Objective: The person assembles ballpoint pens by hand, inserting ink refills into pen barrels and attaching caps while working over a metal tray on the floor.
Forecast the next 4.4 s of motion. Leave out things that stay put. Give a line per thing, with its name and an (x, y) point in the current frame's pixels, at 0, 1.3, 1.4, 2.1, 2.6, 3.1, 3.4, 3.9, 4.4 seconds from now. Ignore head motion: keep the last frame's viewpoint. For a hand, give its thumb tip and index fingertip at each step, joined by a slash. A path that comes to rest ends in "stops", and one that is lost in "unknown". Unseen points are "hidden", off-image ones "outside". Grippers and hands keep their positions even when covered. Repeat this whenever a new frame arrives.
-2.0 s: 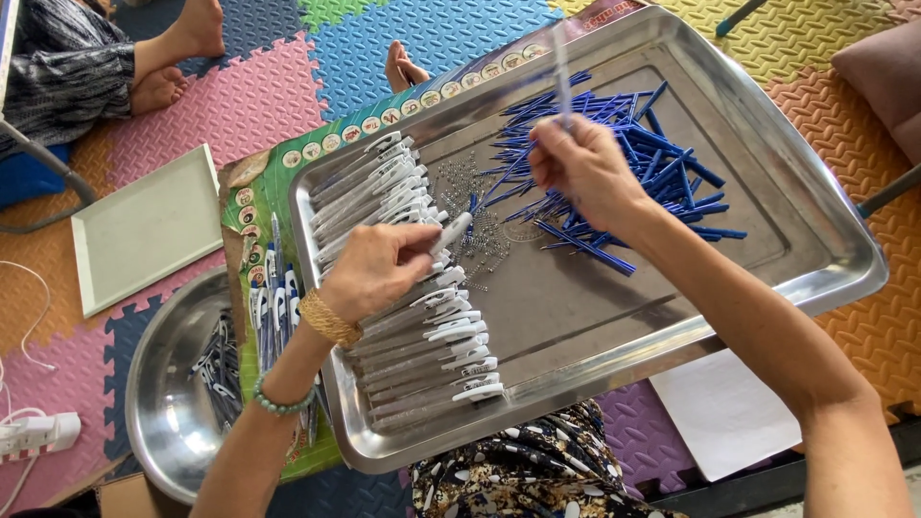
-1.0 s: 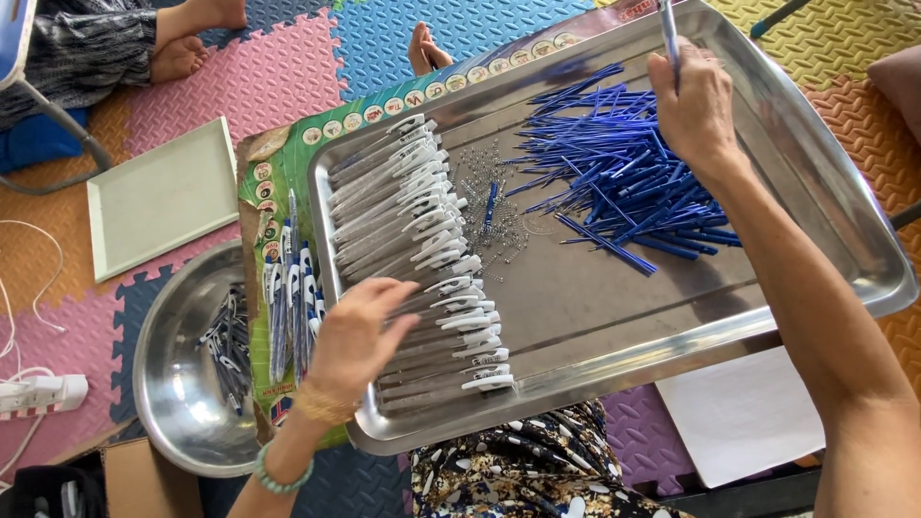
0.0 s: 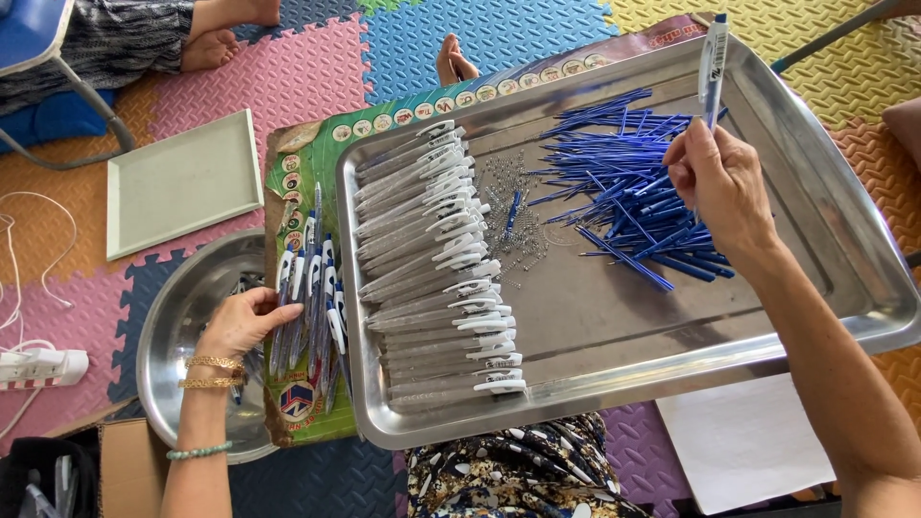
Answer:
white and blue pen with barcode label: (712, 92) (570, 206) (571, 207) (556, 272) (536, 130) (728, 47) (682, 128) (662, 93) (551, 197)
clear pen with white clip: (282, 299) (457, 261) (460, 261) (469, 265) (482, 279) (471, 272) (472, 263) (452, 237) (455, 241)
left hand: (301, 308)/(292, 308) (459, 275)/(471, 230) (462, 275)/(474, 228) (478, 264)/(483, 241) (491, 277)/(504, 250) (466, 291)/(474, 250) (466, 273)/(479, 246) (450, 245)/(464, 231) (440, 237)/(455, 241)
right hand: (691, 121)/(668, 164) (486, 234)/(489, 218) (487, 236)/(490, 221) (487, 255)/(485, 258) (510, 181)/(513, 207) (687, 88)/(684, 110) (650, 159)/(668, 149) (624, 129)/(621, 143) (570, 185)/(551, 180)

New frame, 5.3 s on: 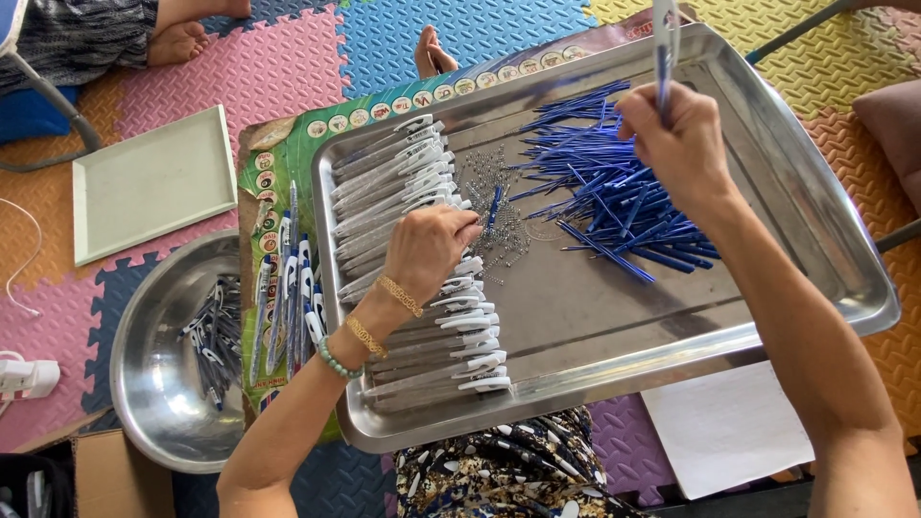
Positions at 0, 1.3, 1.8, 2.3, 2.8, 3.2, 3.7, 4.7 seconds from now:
white and blue pen with barcode label: (663, 55) (580, 206) (542, 224) (547, 232) (525, 270) (566, 198) (662, 68) (582, 153)
clear pen with white clip: hidden (383, 290) (442, 290) (445, 288) (448, 287) (456, 296) (471, 335) (434, 229)
left hand: (481, 234)/(476, 224) (383, 291)/(391, 260) (443, 295)/(453, 252) (444, 292)/(457, 252) (454, 289)/(453, 252) (464, 300)/(472, 268) (478, 332)/(495, 277) (440, 236)/(450, 237)
right hand: (626, 102)/(622, 115) (500, 248)/(502, 231) (469, 261)/(471, 247) (471, 264)/(472, 248) (460, 272)/(467, 266) (501, 225)/(493, 229) (629, 108)/(615, 130) (566, 168)/(560, 175)

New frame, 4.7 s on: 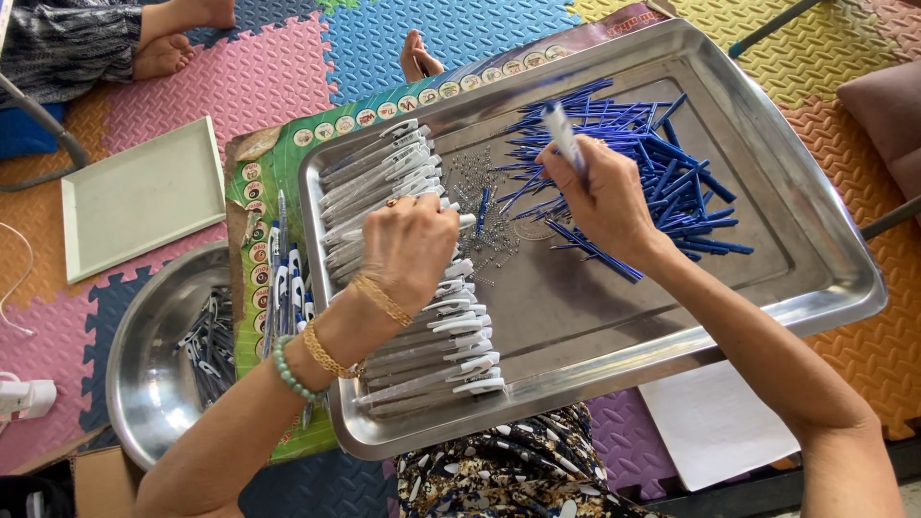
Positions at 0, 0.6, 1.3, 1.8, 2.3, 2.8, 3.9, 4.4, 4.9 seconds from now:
white and blue pen with barcode label: (567, 144) (573, 138) (647, 50) (640, 84) (666, 148) (557, 217) (555, 219) (533, 299) (528, 173)
clear pen with white clip: hidden hidden hidden (282, 268) (295, 270) (440, 272) (449, 267) (452, 266) (467, 285)
left hand: (431, 232)/(441, 233) (451, 327)/(444, 276) (306, 239)/(297, 215) (278, 288)/(277, 275) (303, 282)/(311, 263) (451, 285)/(451, 245) (462, 271)/(459, 237) (463, 262)/(458, 235) (481, 288)/(489, 254)
right hand: (552, 159)/(546, 166) (545, 168)/(534, 173) (617, 88)/(613, 94) (618, 118)/(610, 123) (578, 170)/(575, 207) (466, 255)/(469, 238) (467, 244)/(470, 233) (462, 265)/(464, 266) (487, 214)/(473, 210)

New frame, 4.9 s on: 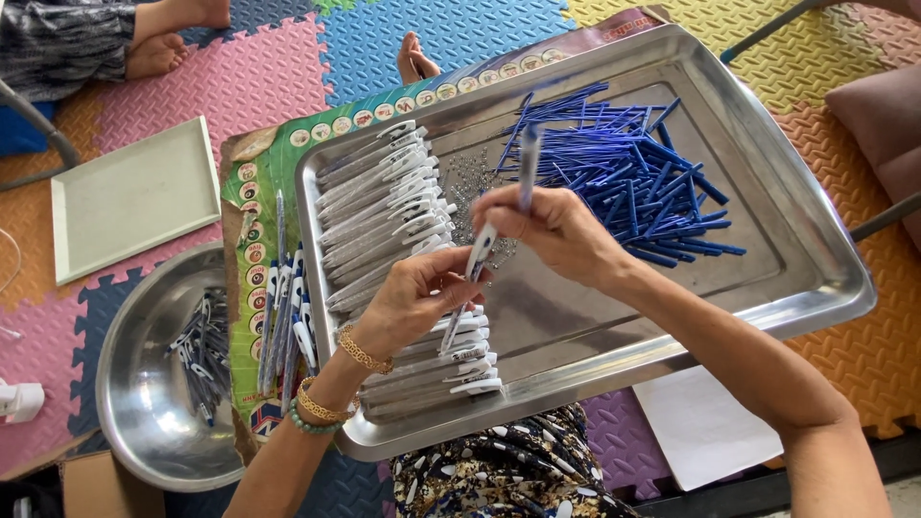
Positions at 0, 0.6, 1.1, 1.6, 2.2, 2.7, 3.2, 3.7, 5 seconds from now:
white and blue pen with barcode label: (528, 173) (651, 128) (632, 76) (548, 138) (616, 64) (656, 95) (646, 141) (626, 174) (595, 230)
clear pen with white clip: (466, 285) (450, 287) (426, 235) (408, 196) hidden hidden hidden hidden hidden
clear pen with white clip: hidden hidden hidden hidden hidden hidden (264, 316) (290, 294) (446, 283)
left hand: (481, 288)/(489, 253) (462, 290)/(476, 255) (420, 235)/(435, 222) (433, 200)/(437, 207) (423, 361)/(432, 335) (278, 324)/(262, 298) (270, 315)/(262, 295) (310, 296)/(304, 256) (458, 286)/(462, 251)
right hand: (487, 213)/(473, 209) (639, 153)/(647, 159) (594, 119)/(581, 134) (546, 160)/(542, 161) (626, 93)/(627, 80) (659, 101)/(633, 133) (605, 157)/(603, 151) (572, 188)/(572, 171) (493, 234)/(497, 239)

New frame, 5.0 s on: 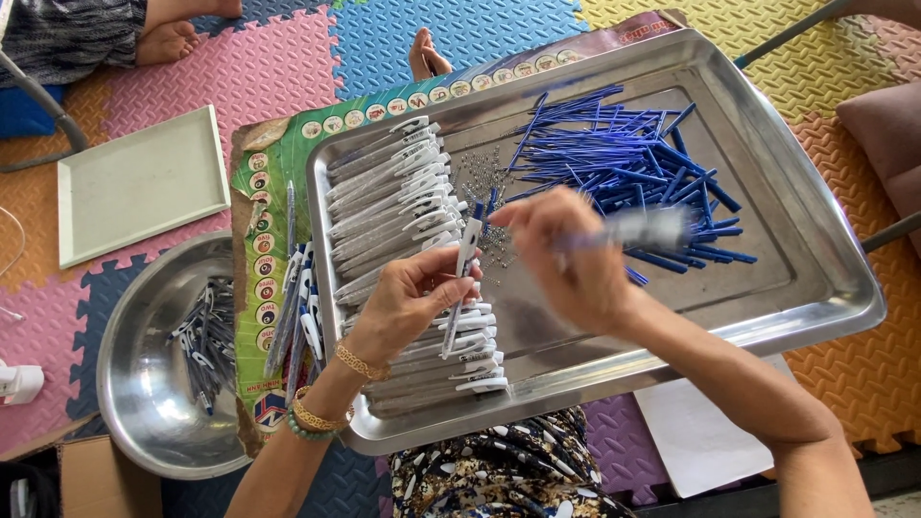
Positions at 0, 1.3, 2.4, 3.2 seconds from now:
white and blue pen with barcode label: (616, 235) (639, 85) (671, 53) (567, 160)
clear pen with white clip: (460, 282) (435, 231) hidden hidden
clear pen with white clip: (291, 237) (291, 237) (291, 237) (235, 192)
left hand: (473, 285)/(478, 251) (437, 232)/(447, 223) (275, 276)/(259, 255) (278, 202)/(262, 189)
right hand: (513, 235)/(517, 240) (595, 119)/(583, 130) (648, 84)/(656, 68) (541, 177)/(517, 194)

